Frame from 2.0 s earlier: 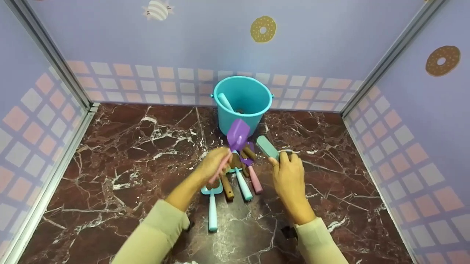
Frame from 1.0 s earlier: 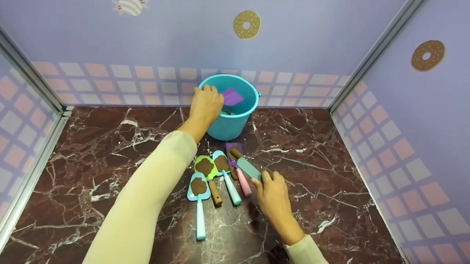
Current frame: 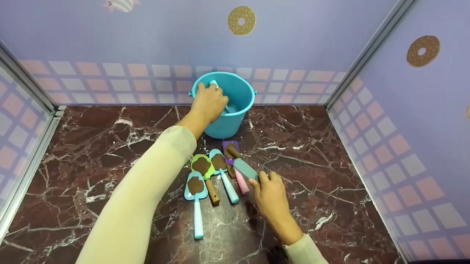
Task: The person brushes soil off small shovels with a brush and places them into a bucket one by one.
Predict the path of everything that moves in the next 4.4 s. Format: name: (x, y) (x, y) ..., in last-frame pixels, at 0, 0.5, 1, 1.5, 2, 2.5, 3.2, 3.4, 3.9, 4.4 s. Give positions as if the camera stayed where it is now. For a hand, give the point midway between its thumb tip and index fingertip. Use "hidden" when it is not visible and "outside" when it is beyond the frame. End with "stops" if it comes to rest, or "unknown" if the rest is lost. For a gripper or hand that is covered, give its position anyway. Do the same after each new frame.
wide light blue shovel: (197, 203) (197, 203) (198, 203) (196, 195) (192, 175) (208, 160) (215, 163) (215, 163) (214, 162) (216, 165)
teal scrub brush: (247, 170) (250, 171) (244, 174) (242, 176) (243, 171) (227, 164) (230, 157) (233, 156) (227, 163) (239, 154)
brown soil clump: (195, 185) (195, 185) (195, 185) (197, 185) (198, 164) (220, 150) (231, 150) (231, 151) (229, 151) (230, 161)
left hand: (219, 101) (202, 133) (194, 196) (189, 199) (187, 178) (199, 162) (207, 162) (207, 163) stops
right hand: (253, 178) (254, 180) (248, 183) (247, 185) (248, 182) (234, 172) (237, 162) (240, 162) (234, 169) (245, 162)

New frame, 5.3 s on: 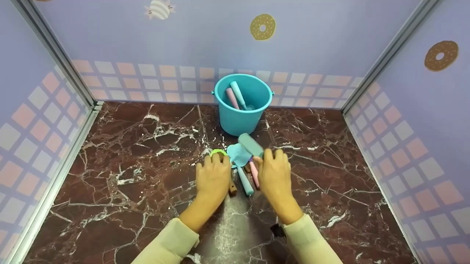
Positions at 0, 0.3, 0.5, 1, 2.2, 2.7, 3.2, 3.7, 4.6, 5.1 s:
wide light blue shovel: (234, 158) (234, 159) (233, 158) (234, 159) (233, 160) (234, 159) (232, 160) (225, 158) (233, 169) (231, 170)
teal scrub brush: (252, 146) (242, 155) (248, 150) (243, 156) (255, 143) (246, 151) (260, 146) (257, 150) (240, 154) (238, 155)
brown soil clump: (251, 147) (252, 146) (252, 145) (252, 144) hidden (264, 132) stops
left hand: (223, 158) (224, 158) (223, 159) (225, 157) (222, 160) (225, 159) (222, 161) (221, 162) (230, 170) (229, 171)
right hand: (256, 156) (248, 161) (254, 157) (249, 161) (258, 152) (252, 158) (264, 154) (262, 157) (246, 162) (245, 164)

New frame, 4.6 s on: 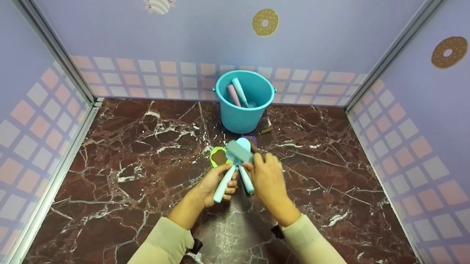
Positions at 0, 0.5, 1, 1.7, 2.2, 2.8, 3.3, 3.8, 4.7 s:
wide light blue shovel: (234, 168) (232, 168) (232, 169) (231, 169) (230, 169) (229, 170) (229, 159) (227, 119) (242, 98)
teal scrub brush: (241, 153) (239, 154) (254, 142) (252, 144) (237, 156) (258, 146) (261, 146) (263, 154) (252, 163)
left hand: (231, 169) (230, 170) (228, 172) (228, 173) (227, 171) (225, 173) (225, 161) (225, 120) (232, 95)
right hand: (247, 160) (246, 163) (258, 150) (256, 153) (244, 164) (264, 154) (267, 156) (268, 163) (258, 171)

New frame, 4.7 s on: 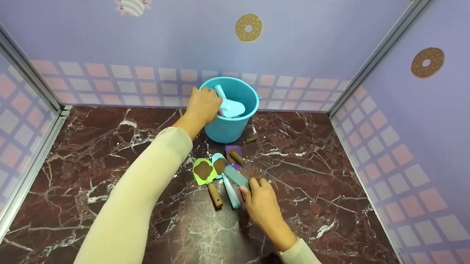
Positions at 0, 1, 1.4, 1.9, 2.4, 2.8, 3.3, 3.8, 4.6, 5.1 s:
wide light blue shovel: (225, 107) (215, 107) stops
green shovel with wooden handle: (209, 183) (209, 183) (209, 183) (204, 185) (195, 185) (199, 181) (207, 181) (209, 189) stops
teal scrub brush: (237, 177) (238, 174) (239, 170) (234, 174) (234, 174) (229, 170) (220, 169) (225, 166) (222, 169) (234, 156)
brown soil clump: (203, 170) (203, 170) (203, 170) (204, 169) (203, 166) (213, 159) (226, 157) (231, 158) (230, 159) hidden
left hand: (215, 104) (213, 109) (201, 172) (208, 183) (196, 178) (202, 171) (205, 171) (209, 172) stops
right hand: (244, 186) (245, 182) (244, 179) (240, 183) (240, 183) (235, 178) (226, 176) (232, 173) (228, 176) (239, 167)

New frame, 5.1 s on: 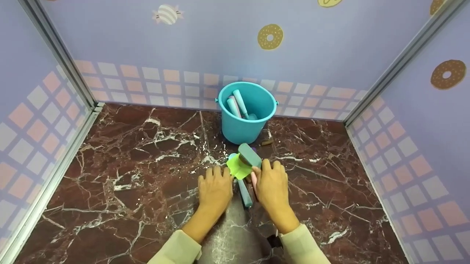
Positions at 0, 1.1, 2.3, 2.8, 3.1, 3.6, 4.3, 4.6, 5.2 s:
green shovel with wooden handle: (234, 171) (234, 174) (236, 174) (233, 176) (232, 176) (220, 170) (231, 181) (231, 184) (231, 185)
teal scrub brush: (250, 155) (244, 167) (245, 165) (262, 158) (261, 158) (254, 161) (236, 169) (257, 156) (248, 162)
left hand: (227, 171) (227, 173) (229, 173) (226, 176) (224, 174) (220, 172) (229, 181) (229, 183) (229, 184)
right hand: (255, 166) (249, 174) (252, 173) (267, 167) (266, 167) (260, 171) (246, 177) (261, 165) (254, 170)

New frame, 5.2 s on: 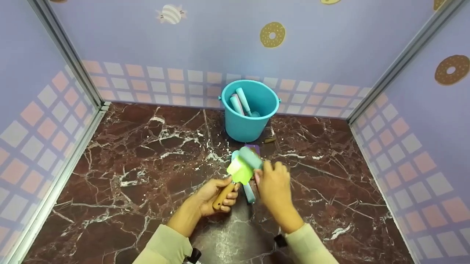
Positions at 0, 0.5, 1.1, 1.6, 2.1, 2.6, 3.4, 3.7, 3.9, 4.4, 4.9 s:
green shovel with wooden handle: (234, 180) (235, 180) (234, 180) (234, 181) (232, 179) (235, 155) (241, 106) (245, 103) (248, 107) (250, 114) hidden
teal scrub brush: (251, 158) (235, 172) (245, 163) (258, 156) (262, 155) (270, 157) (271, 161) (270, 162) stops
left hand: (232, 180) (232, 180) (232, 180) (231, 181) (229, 179) (232, 154) (236, 108) (237, 101) (241, 103) (246, 104) (245, 105)
right hand: (257, 167) (245, 178) (252, 172) (262, 165) (267, 165) (274, 167) (276, 170) (274, 172) stops

